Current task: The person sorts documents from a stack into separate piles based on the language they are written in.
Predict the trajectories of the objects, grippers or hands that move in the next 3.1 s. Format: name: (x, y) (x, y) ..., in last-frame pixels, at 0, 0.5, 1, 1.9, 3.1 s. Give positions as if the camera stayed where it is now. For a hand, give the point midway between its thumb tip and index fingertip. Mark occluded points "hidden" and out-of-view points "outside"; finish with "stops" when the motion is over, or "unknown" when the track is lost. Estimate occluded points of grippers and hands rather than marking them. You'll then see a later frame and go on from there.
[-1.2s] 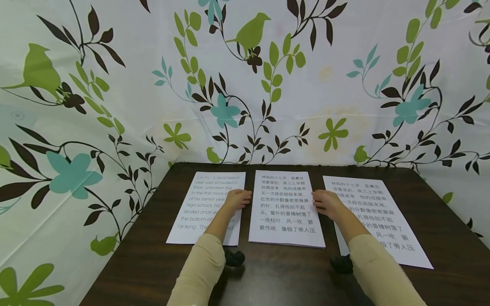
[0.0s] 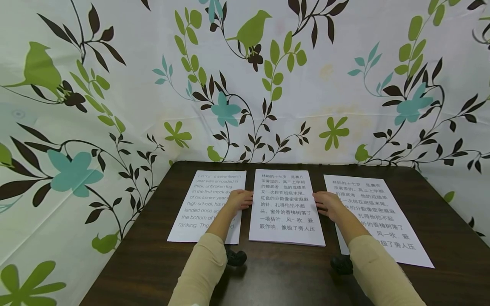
white sheet with Chinese text: (285, 204) (285, 204) (286, 202) (284, 201) (287, 189)

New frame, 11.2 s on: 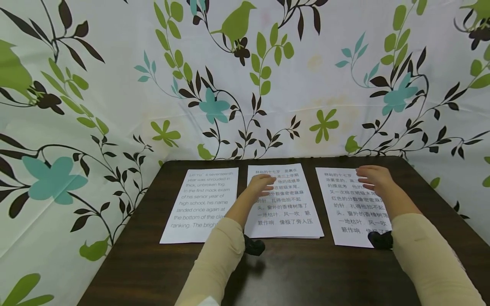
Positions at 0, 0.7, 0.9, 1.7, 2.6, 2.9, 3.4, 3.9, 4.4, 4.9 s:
left hand: (272, 178) (250, 183) (248, 184) (247, 189) (248, 189) (247, 189) (248, 190) (250, 195) stops
right hand: (360, 168) (339, 169) (334, 171) (319, 183) (311, 194) (312, 194) (313, 196) (311, 197) (310, 199) (313, 195)

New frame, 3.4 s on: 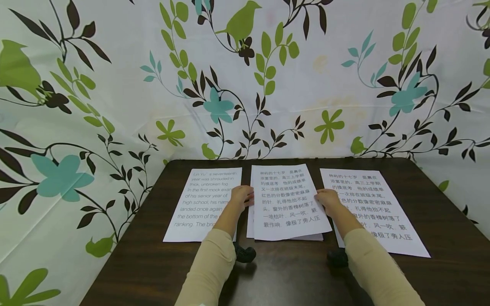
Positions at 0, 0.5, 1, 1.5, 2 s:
white sheet with Chinese text: (287, 200) (286, 199) (286, 199) (287, 196) (296, 190)
left hand: (251, 190) (253, 195) (253, 198) (253, 195) (262, 187)
right hand: (317, 197) (315, 199) (314, 200) (317, 197) (327, 191)

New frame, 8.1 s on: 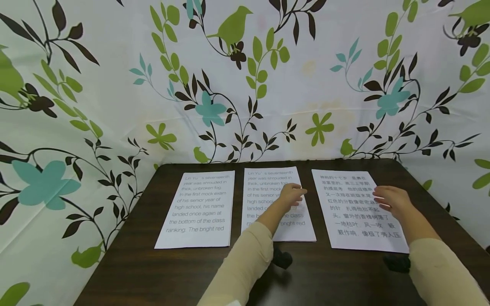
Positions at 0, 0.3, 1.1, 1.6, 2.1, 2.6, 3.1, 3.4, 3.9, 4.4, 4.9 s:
left hand: (304, 191) (289, 186) (271, 183) (260, 185) (249, 189) (243, 193) (243, 194) (242, 193) (240, 191) (242, 200) (243, 203)
right hand: (379, 189) (371, 185) (345, 179) (331, 182) (318, 187) (309, 192) (305, 193) (305, 194) (306, 191) (304, 196) (304, 202)

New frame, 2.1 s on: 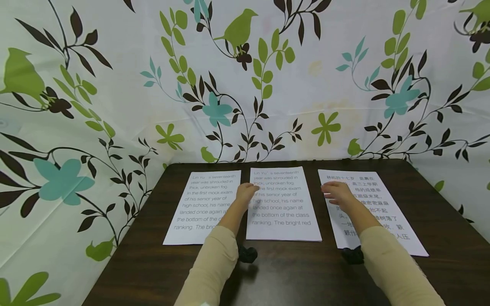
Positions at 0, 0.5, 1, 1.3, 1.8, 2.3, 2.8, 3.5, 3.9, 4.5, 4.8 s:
white sheet with English text: (281, 201) (281, 201) (281, 201) (281, 201) (280, 200) (279, 204) (280, 205) (274, 200) (267, 194) (249, 190) (241, 190)
left hand: (255, 188) (248, 192) (248, 193) (248, 192) (246, 190) (248, 199) (249, 202) (240, 196) (234, 191) (216, 189) (208, 188)
right hand: (324, 187) (315, 192) (311, 193) (311, 193) (312, 191) (310, 195) (309, 201) (304, 196) (297, 193) (279, 187) (270, 187)

